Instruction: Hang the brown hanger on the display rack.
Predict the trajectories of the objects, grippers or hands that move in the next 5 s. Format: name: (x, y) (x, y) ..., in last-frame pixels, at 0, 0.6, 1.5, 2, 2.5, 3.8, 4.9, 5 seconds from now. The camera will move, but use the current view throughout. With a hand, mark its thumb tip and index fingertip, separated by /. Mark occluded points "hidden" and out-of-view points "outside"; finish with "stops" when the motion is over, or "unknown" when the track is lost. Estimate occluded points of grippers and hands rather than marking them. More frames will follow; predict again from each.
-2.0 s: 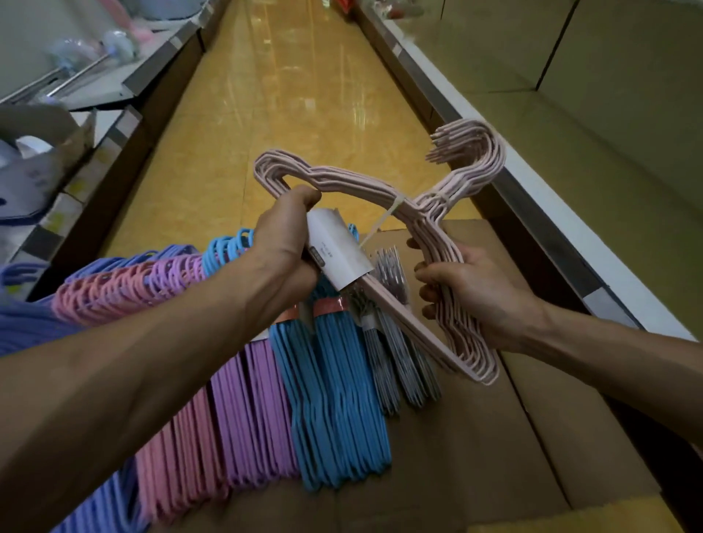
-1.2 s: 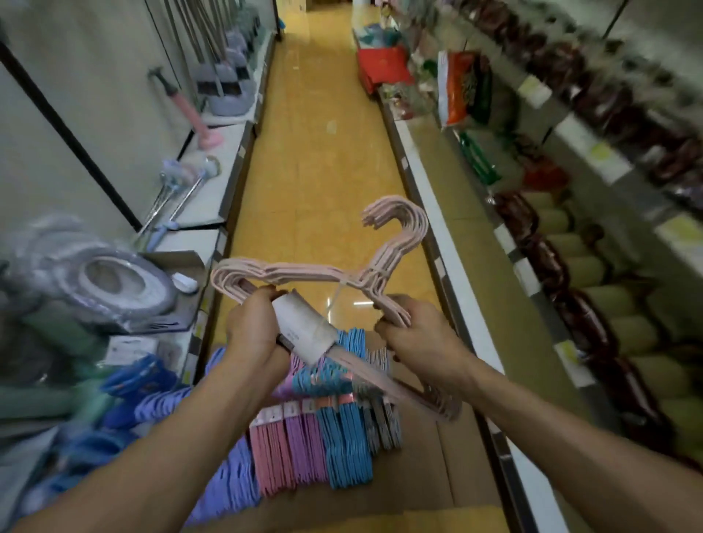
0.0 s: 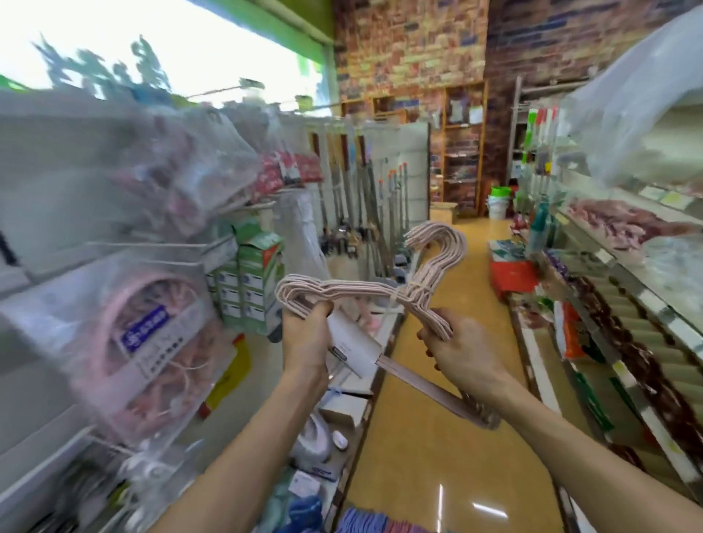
pinkish-brown hanger bundle: (409, 299) (232, 382) hidden hidden hidden hidden hidden hidden
left hand: (334, 302)/(326, 297) (28, 424)/outside unknown
right hand: (426, 330)/(421, 337) (287, 383)/(281, 394) unknown

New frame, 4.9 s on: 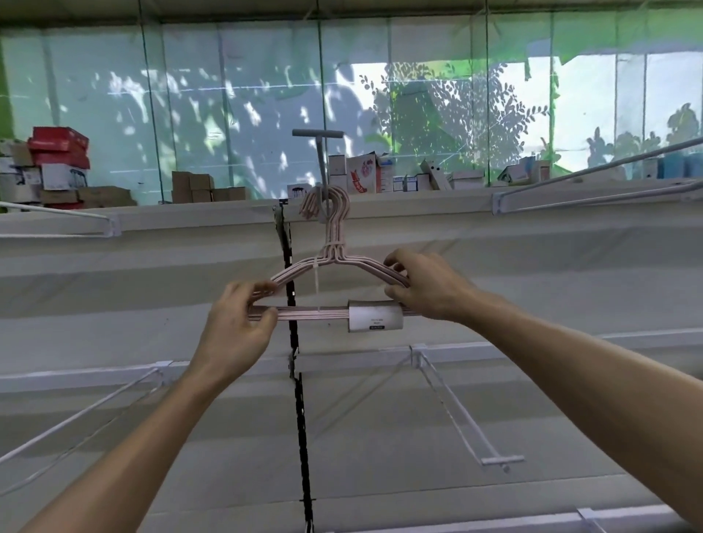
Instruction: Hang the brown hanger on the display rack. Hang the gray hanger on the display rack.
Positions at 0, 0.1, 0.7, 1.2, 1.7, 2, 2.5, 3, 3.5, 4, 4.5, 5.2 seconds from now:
pinkish-brown hanger bundle: (333, 258) (336, 258) (526, 285) hidden hidden hidden hidden hidden hidden hidden hidden hidden
left hand: (272, 309)/(277, 286) (287, 309)/(293, 287) (678, 412)/(665, 380) unknown
right hand: (385, 288)/(385, 262) (391, 287)/(392, 263) (697, 331)/(667, 309) unknown

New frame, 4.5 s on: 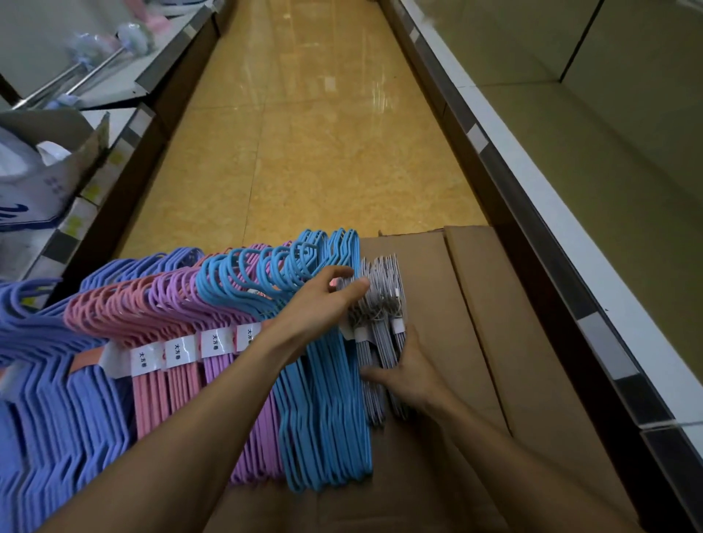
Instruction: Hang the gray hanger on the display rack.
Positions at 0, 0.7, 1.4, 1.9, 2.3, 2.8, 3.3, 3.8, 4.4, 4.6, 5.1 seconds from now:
gray hanger bundle: (380, 325) (396, 327) (407, 249) (376, 244) (354, 242) (332, 205) hidden hidden hidden hidden hidden
left hand: (371, 275)/(359, 269) (395, 284)/(383, 278) (372, 271)/(360, 279) (316, 189)/(318, 187) (286, 199)/(262, 164) (204, 155)/(169, 130) unknown
right hand: (359, 366)/(409, 316) (366, 357)/(423, 322) (411, 300)/(425, 259) (404, 308)/(384, 274) (360, 294)/(355, 269) (372, 260)/(349, 213) unknown

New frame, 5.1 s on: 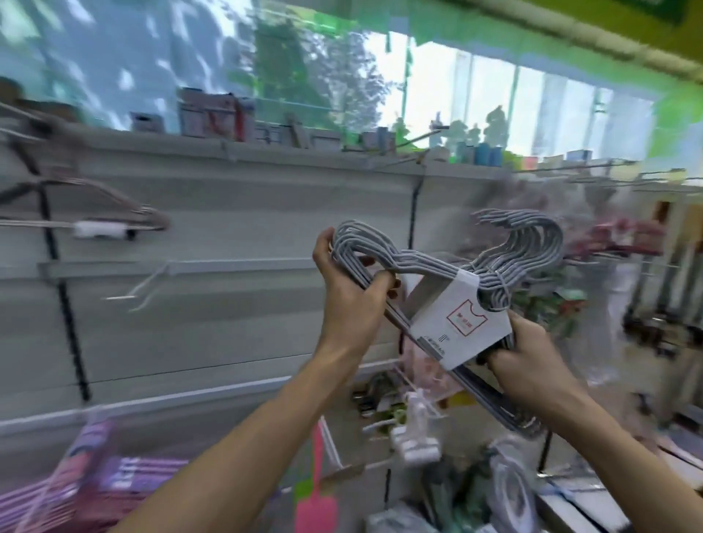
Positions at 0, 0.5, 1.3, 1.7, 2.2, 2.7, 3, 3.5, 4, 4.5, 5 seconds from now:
gray hanger bundle: (464, 314) (189, 264) outside outside outside outside outside outside outside outside outside
left hand: (386, 273)/(345, 229) (111, 223)/(34, 162) outside outside outside outside outside outside outside outside outside
right hand: (490, 357)/(466, 337) (263, 304)/(227, 294) outside outside outside outside outside outside outside outside outside

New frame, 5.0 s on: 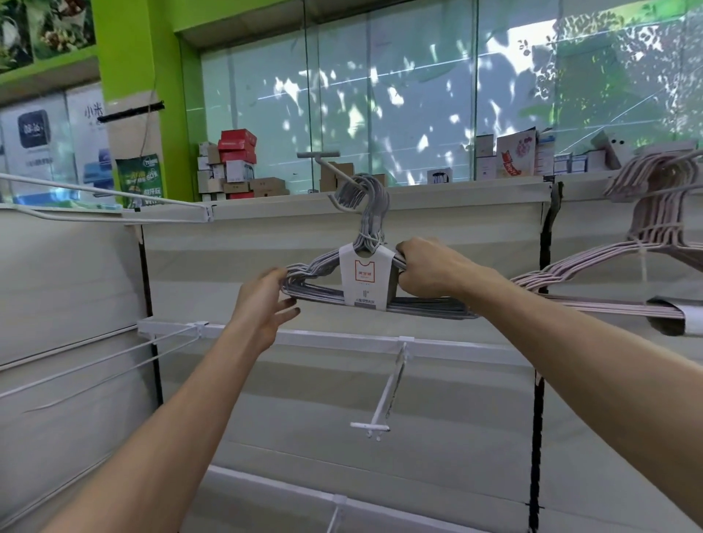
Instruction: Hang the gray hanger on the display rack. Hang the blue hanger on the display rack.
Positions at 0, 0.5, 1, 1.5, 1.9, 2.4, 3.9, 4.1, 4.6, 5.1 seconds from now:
left hand: (289, 274)/(297, 273) (316, 288)/(310, 249) (309, 271)/(335, 245) (329, 271)/(345, 247) (327, 283)/(345, 251) (370, 280)/(381, 266) unknown
right hand: (404, 276)/(400, 272) (425, 298)/(409, 270) (435, 285)/(414, 272) (438, 282)/(419, 269) (436, 284)/(425, 268) (473, 291)/(470, 270) unknown

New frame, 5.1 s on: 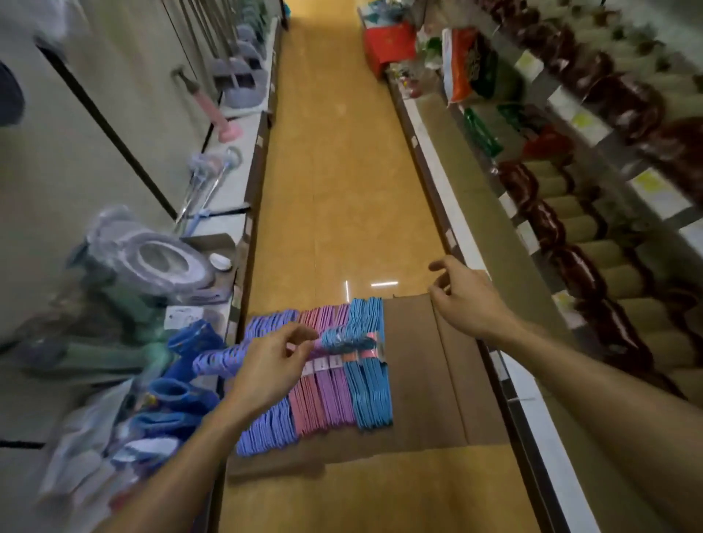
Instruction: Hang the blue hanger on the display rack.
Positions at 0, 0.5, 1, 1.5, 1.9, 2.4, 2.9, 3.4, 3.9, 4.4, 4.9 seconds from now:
blue hanger bundle: (364, 358) (364, 358) (364, 358) (361, 362) (374, 360) (390, 365) (402, 374) (405, 371) (407, 370) (407, 359) (386, 338)
left hand: (311, 338)/(319, 335) (332, 365)/(329, 358) (342, 359)/(328, 347) (340, 348)/(325, 341) (365, 347)/(358, 339) (379, 348)/(384, 348) (386, 354)/(391, 354) (395, 362)/(394, 354) (399, 369)/(392, 353) (377, 364)/(373, 357) (358, 345)/(349, 337)
right hand: (427, 285)/(426, 264) (405, 365)/(410, 349) (383, 386)/(387, 373) (362, 393)/(371, 375) (370, 398)/(386, 365) (390, 397)/(402, 364) (400, 409)/(417, 380) (387, 390)/(427, 369) (400, 388)/(426, 369) (412, 377)/(429, 362) (401, 364)/(402, 359)

